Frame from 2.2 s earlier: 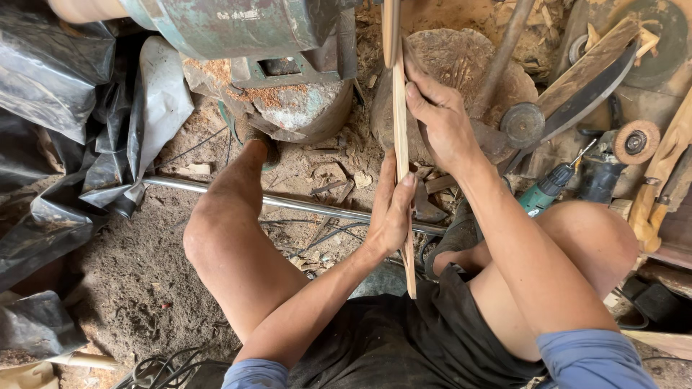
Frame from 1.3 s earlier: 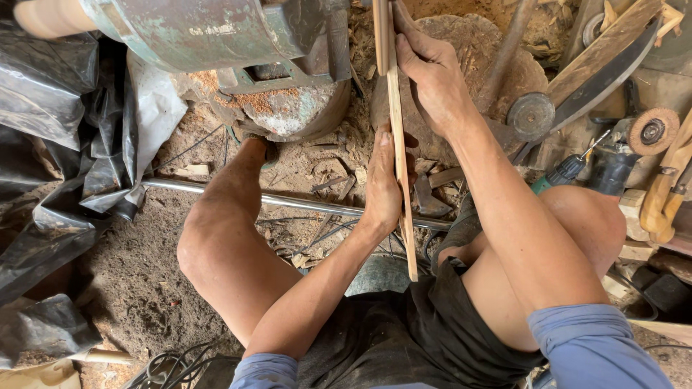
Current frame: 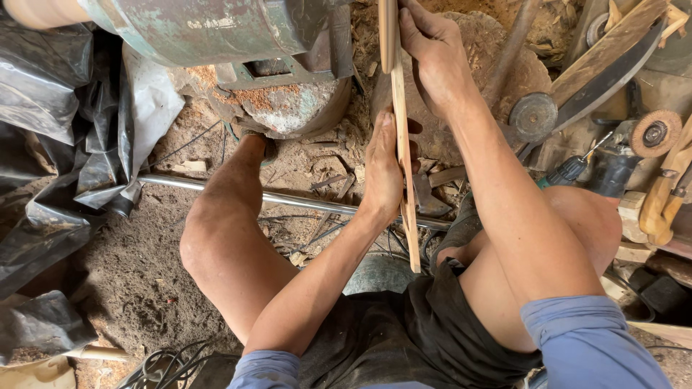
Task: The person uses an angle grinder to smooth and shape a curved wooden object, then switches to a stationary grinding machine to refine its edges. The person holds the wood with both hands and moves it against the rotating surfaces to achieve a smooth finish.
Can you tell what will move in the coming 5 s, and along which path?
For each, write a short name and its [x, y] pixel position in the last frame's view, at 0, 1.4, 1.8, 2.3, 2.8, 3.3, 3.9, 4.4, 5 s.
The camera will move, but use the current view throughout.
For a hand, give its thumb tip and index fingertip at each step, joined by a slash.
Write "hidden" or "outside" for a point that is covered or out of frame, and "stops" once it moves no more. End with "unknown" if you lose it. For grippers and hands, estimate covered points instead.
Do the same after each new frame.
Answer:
curved wooden knife sheath: [398, 92] [396, 138] [397, 157] [396, 120] [397, 94] [403, 82] [397, 97] [393, 114] [402, 81]
left hand: [383, 116]/[416, 130] [386, 182]/[406, 161] [391, 205]/[409, 180] [389, 172]/[399, 145] [430, 176]/[403, 128] [433, 147]/[409, 110] [429, 176]/[402, 133] [427, 203]/[400, 154] [431, 143]/[402, 111]
right hand: [403, 21]/[386, 4] [400, 96]/[390, 63] [400, 127]/[390, 95] [398, 57]/[382, 51] [401, 6]/[379, 19] outside/[391, 10] [403, 16]/[377, 17] [399, 40]/[381, 27] outside/[387, 12]

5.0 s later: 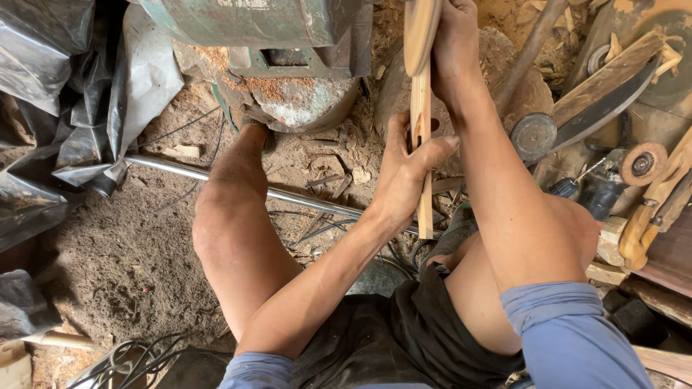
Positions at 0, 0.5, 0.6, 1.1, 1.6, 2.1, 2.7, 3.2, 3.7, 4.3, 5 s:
curved wooden knife sheath: [422, 84] [422, 90] [423, 88] [425, 82] [421, 74] [414, 92] [450, 114] [464, 101] [446, 73] [435, 80] [428, 84]
left hand: [450, 147]/[418, 114] [448, 122]/[423, 100] [450, 117]/[425, 98] [455, 107]/[427, 87] [449, 130]/[427, 111] [441, 172]/[417, 143] [458, 203]/[408, 158] [484, 223]/[424, 164] [472, 132]/[437, 111] [460, 97]/[445, 92] [455, 131]/[429, 115]
right hand: outside/[413, 15] outside/[418, 0] outside outside outside/[413, 10] [427, 15]/[414, 2] [496, 62]/[450, 48] [527, 29]/[471, 17] outside/[437, 16] [456, 7]/outside [447, 1]/[420, 32]

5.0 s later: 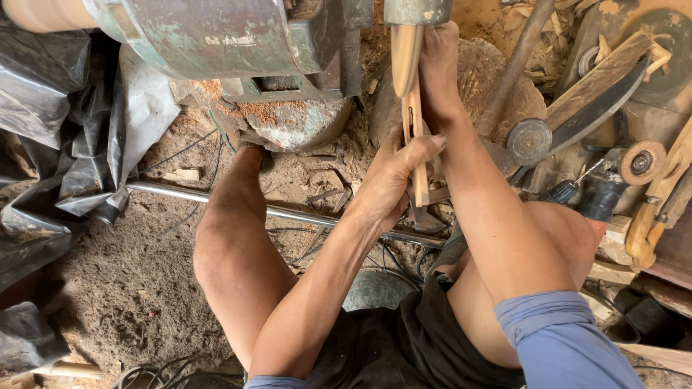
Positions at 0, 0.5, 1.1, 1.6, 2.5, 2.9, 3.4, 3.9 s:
curved wooden knife sheath: [412, 97] [409, 99] [404, 110] [439, 96] [416, 98] [415, 100] [410, 124] [407, 131]
left hand: [439, 144]/[415, 127] [435, 159]/[410, 140] [431, 202]/[396, 168] [400, 152]/[400, 148] [405, 117]/[429, 135] [402, 138]/[426, 158] [399, 174]/[421, 194] [396, 186]/[415, 206]
right hand: [425, 17]/[402, 46] [424, 26]/[396, 47] [421, 62]/[397, 79] [485, 46]/[444, 38] [427, 5]/[409, 27] [433, 22]/[405, 35] [430, 64]/[410, 51] [422, 75]/[403, 64]

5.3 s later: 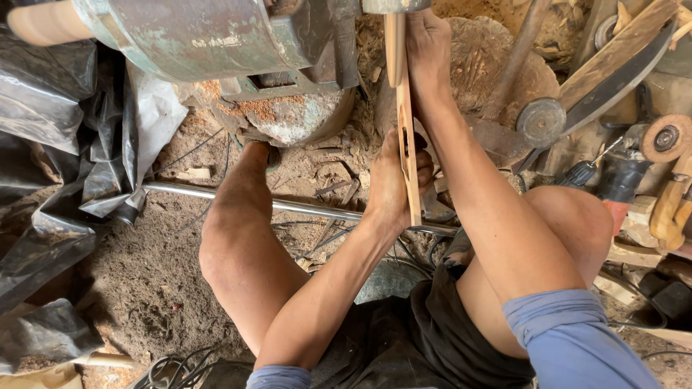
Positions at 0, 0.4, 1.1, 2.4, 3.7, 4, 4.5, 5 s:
curved wooden knife sheath: [403, 95] [401, 110] [401, 140] [408, 100] [407, 97] [404, 113] [401, 135] [422, 158]
left hand: [390, 131]/[412, 151] [391, 154]/[414, 176] [393, 196]/[417, 214] [396, 144]/[420, 164] [394, 136]/[413, 157] [395, 155]/[410, 174] [392, 187]/[411, 210] [393, 214]/[417, 231]
right hand: [416, 13]/[400, 39] [412, 37]/[390, 32] [411, 90]/[401, 66] [422, 18]/[403, 45] [422, 20]/[404, 49] [417, 42]/[399, 69] [414, 76]/[396, 89] [443, 109]/[414, 118]

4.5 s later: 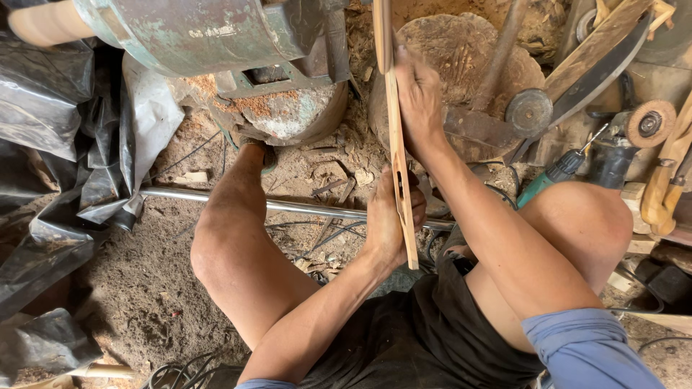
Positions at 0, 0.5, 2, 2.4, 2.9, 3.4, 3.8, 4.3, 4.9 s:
curved wooden knife sheath: [394, 117] [414, 138] [408, 68] [401, 80] [399, 102] [398, 129] [400, 145] [401, 163] [495, 116]
left hand: [386, 167]/[405, 188] [388, 195]/[412, 212] [390, 74]/[414, 83] [393, 100]/[412, 110] [391, 137]/[410, 158] [391, 170]/[411, 190] [392, 191]/[418, 207] [392, 210]/[419, 225] [418, 199]/[410, 182]
right hand: [404, 59]/[387, 75] [433, 88]/[405, 99] outside outside/[394, 19] [407, 25]/[394, 2] [407, 72]/[398, 45] [408, 104]/[394, 74] [410, 136]/[393, 102] [532, 126]/[524, 96]

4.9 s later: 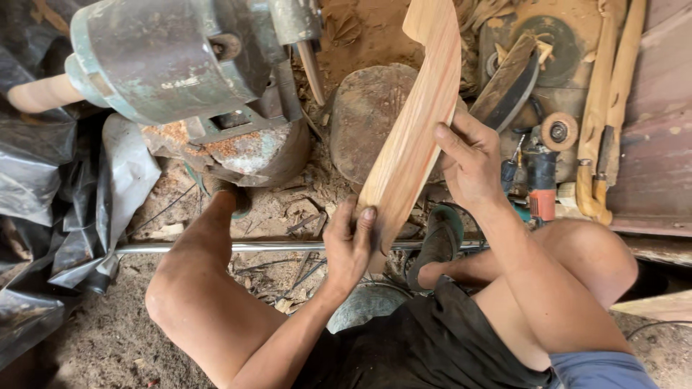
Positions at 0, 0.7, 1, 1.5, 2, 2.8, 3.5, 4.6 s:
curved wooden knife sheath: [416, 130] [415, 138] [422, 144] [420, 146] [409, 160] [413, 131] [419, 120] [385, 110]
left hand: [370, 210]/[364, 197] [375, 199]/[377, 184] [385, 197]/[393, 180] [389, 208]/[392, 176] [370, 188]/[385, 168] [394, 205]/[389, 164] [394, 192]/[395, 173] [282, 103]/[285, 110]
right hand: [440, 131]/[430, 110] [434, 125]/[429, 93] [443, 111]/[437, 86] [446, 107]/[435, 88] [429, 116]/[414, 118] [440, 99]/[424, 86] [446, 102]/[437, 80] [412, 165]/[405, 139]

